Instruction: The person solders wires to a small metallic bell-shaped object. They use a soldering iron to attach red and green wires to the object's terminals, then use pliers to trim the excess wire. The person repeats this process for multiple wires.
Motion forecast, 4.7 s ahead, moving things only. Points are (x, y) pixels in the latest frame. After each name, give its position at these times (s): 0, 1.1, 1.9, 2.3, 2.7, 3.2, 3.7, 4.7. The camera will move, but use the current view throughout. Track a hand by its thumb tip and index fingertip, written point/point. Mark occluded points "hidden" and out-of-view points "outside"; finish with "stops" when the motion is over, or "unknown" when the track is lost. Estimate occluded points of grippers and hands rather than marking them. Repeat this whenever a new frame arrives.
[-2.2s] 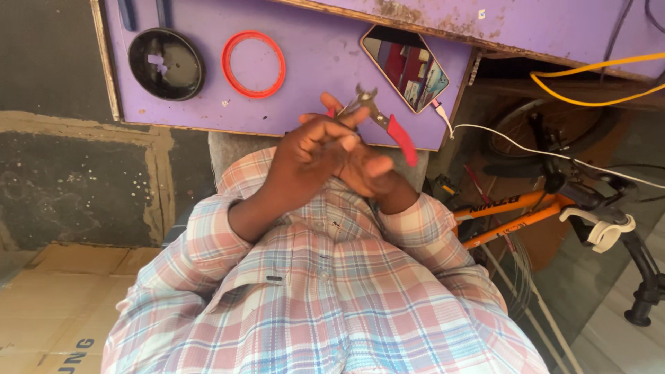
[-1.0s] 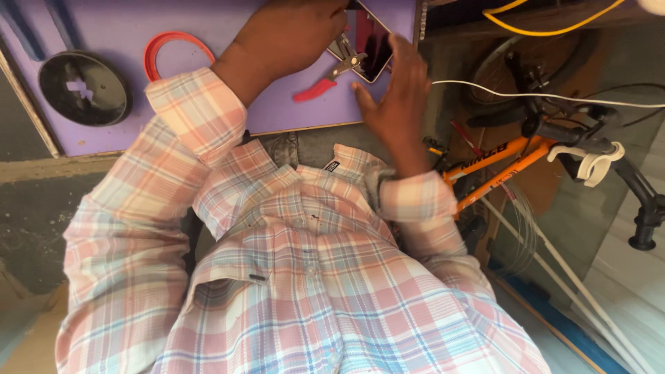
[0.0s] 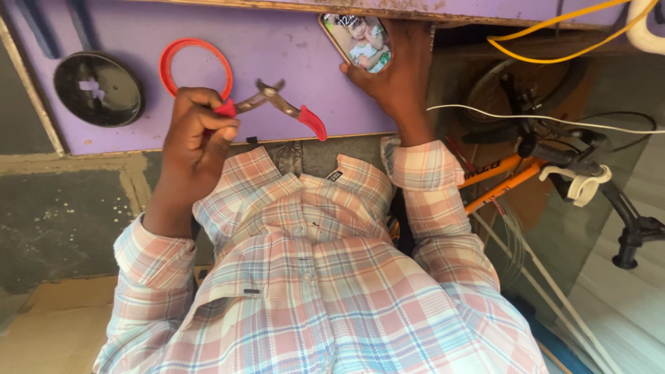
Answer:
red-handled wire cutter pliers: (270, 93) (272, 83) (278, 87) (277, 81) (263, 31) (260, 35) (260, 35) (298, 43)
smartphone: (359, 42) (359, 35) (380, 40) (379, 58) (376, 55) (376, 60) (380, 60) (388, 63)
white charging cable: (473, 109) (473, 109) (473, 109) (473, 109) (465, 120) (461, 117) (456, 113) (458, 121)
left hand: (237, 131)/(232, 126) (243, 124)/(241, 121) (246, 127)/(244, 125) (244, 119)/(243, 118) (234, 71)/(230, 70) (356, 35)/(353, 31) (359, 27)/(356, 29) (246, 79)/(239, 75)
right hand: (347, 70)/(380, 15) (346, 62)/(385, 16) (355, 62)/(406, 27) (374, 93)/(415, 71) (378, 118)/(393, 112) (380, 116)/(387, 115) (383, 113)/(390, 112) (307, 91)/(328, 66)

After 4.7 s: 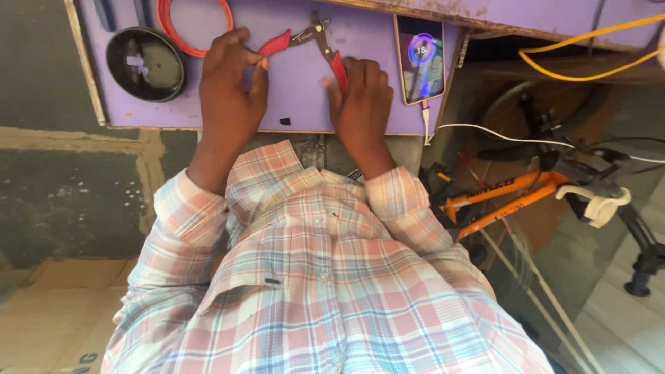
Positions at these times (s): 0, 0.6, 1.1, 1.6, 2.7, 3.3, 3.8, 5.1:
red-handled wire cutter pliers: (318, 31) (321, 57) (323, 83) (352, 89) (344, 108) (345, 107) (344, 110) (171, 48)
short thin blue wire: hidden hidden hidden hidden (328, 88) (327, 88) (326, 86) (308, 69)
left hand: (264, 62)/(257, 58) (296, 93)/(301, 96) (298, 110)/(303, 120) (300, 97)/(291, 94) (322, 104)/(310, 103) (324, 102)/(306, 103) (321, 98)/(303, 99) (302, 84)/(301, 85)
right hand: (322, 81)/(346, 56) (309, 95)/(332, 51) (295, 128)/(337, 47) (340, 137)/(351, 56) (324, 159)/(333, 88) (327, 158)/(334, 101) (330, 162)/(339, 93) (318, 66)/(317, 51)

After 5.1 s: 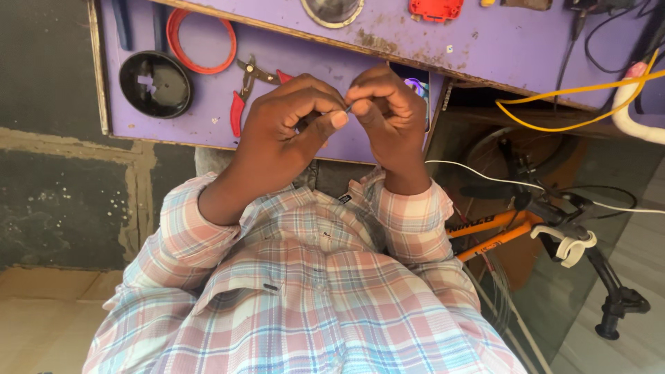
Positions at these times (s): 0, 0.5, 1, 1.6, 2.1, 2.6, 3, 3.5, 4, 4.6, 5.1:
metallic bell-shaped reflector: (332, 9) (332, 9) (332, 9) outside outside outside outside outside outside outside (338, 11)
yellow soldering iron: outside outside outside outside outside outside outside outside outside outside (465, 162)
short thin blue wire: (347, 108) (350, 106) (337, 69) (321, 23) (316, 7) (334, 14) (335, 15) (336, 12) (333, 21) (336, 19) (331, 26)
left hand: (342, 119)/(341, 120) (347, 119)/(343, 104) (327, 59)/(324, 57) (330, 26)/(325, 34) (320, 25)/(313, 29) (331, 26)/(325, 28) (329, 29)/(321, 30) (331, 27)/(323, 39) (332, 33)/(321, 48) (335, 33)/(323, 48) (330, 39)/(318, 48)
right hand: (355, 106)/(353, 94) (366, 100)/(362, 102) (419, 135)/(435, 121) (375, 134)/(399, 110) (342, 11)/outside (335, 12)/outside (370, 37)/(396, 3) (612, 1)/outside outside outside (435, 143)/(459, 132)

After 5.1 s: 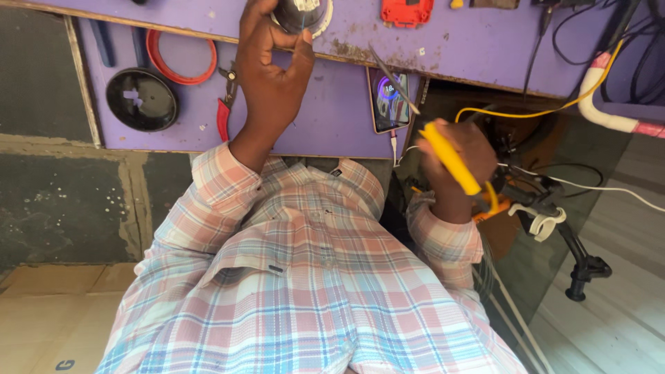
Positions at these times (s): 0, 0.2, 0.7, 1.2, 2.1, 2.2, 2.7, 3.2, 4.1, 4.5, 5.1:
yellow soldering iron: (449, 158) (427, 148) (408, 135) (452, 130) (424, 91) (423, 82) (404, 60) (400, 57) (398, 54) (400, 54) (410, 57)
left hand: (305, 36)/(293, 46) (307, 38)/(292, 51) (314, 42)/(299, 56) (315, 44)/(300, 57) (316, 43)/(305, 60) stops
right hand: (419, 140)/(443, 127) (399, 129)/(419, 125) (392, 125)/(410, 119) (460, 134)/(469, 111) (445, 90)/(450, 72) (446, 82)/(448, 66) (434, 63)/(439, 48) (429, 58)/(435, 45) (429, 56)/(435, 43) (430, 57)/(437, 42) (437, 60)/(444, 44)

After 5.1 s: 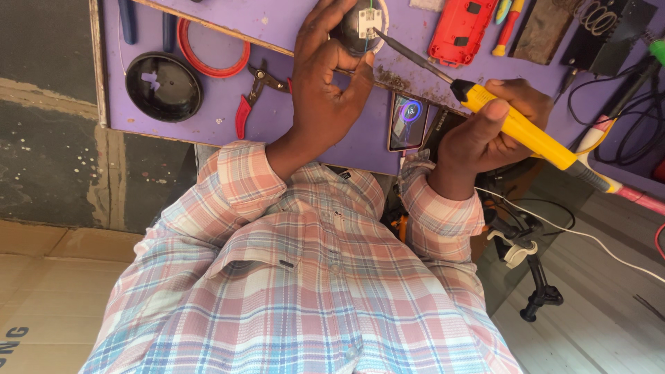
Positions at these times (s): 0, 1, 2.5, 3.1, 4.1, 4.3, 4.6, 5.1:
yellow soldering iron: (519, 127) (523, 130) (593, 211) outside (654, 84) stops
thin green wire: (372, 5) (372, 5) hidden hidden outside outside outside (385, 5)
left hand: (367, 56)/(353, 74) (367, 56)/(352, 73) (314, 43)/(311, 29) (352, 68)/(365, 47) outside outside outside outside
right hand: (499, 110)/(499, 91) (505, 113)/(505, 95) (611, 210)/(584, 177) outside (443, 19)/(449, 9) unknown

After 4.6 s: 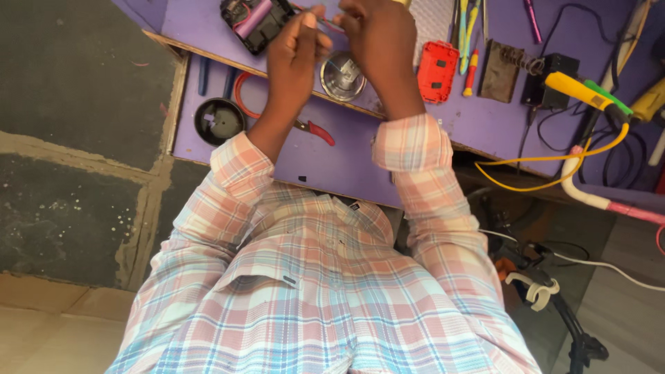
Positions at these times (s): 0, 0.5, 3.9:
metallic bell-shaped reflector: (343, 76) (343, 76) (352, 10)
thin green wire: (330, 25) (359, 48) outside
left hand: (310, 20)/(324, 11) (327, 20)/(332, 27) unknown
right hand: (342, 15)/(347, 8) (382, 39)/(379, 40) outside

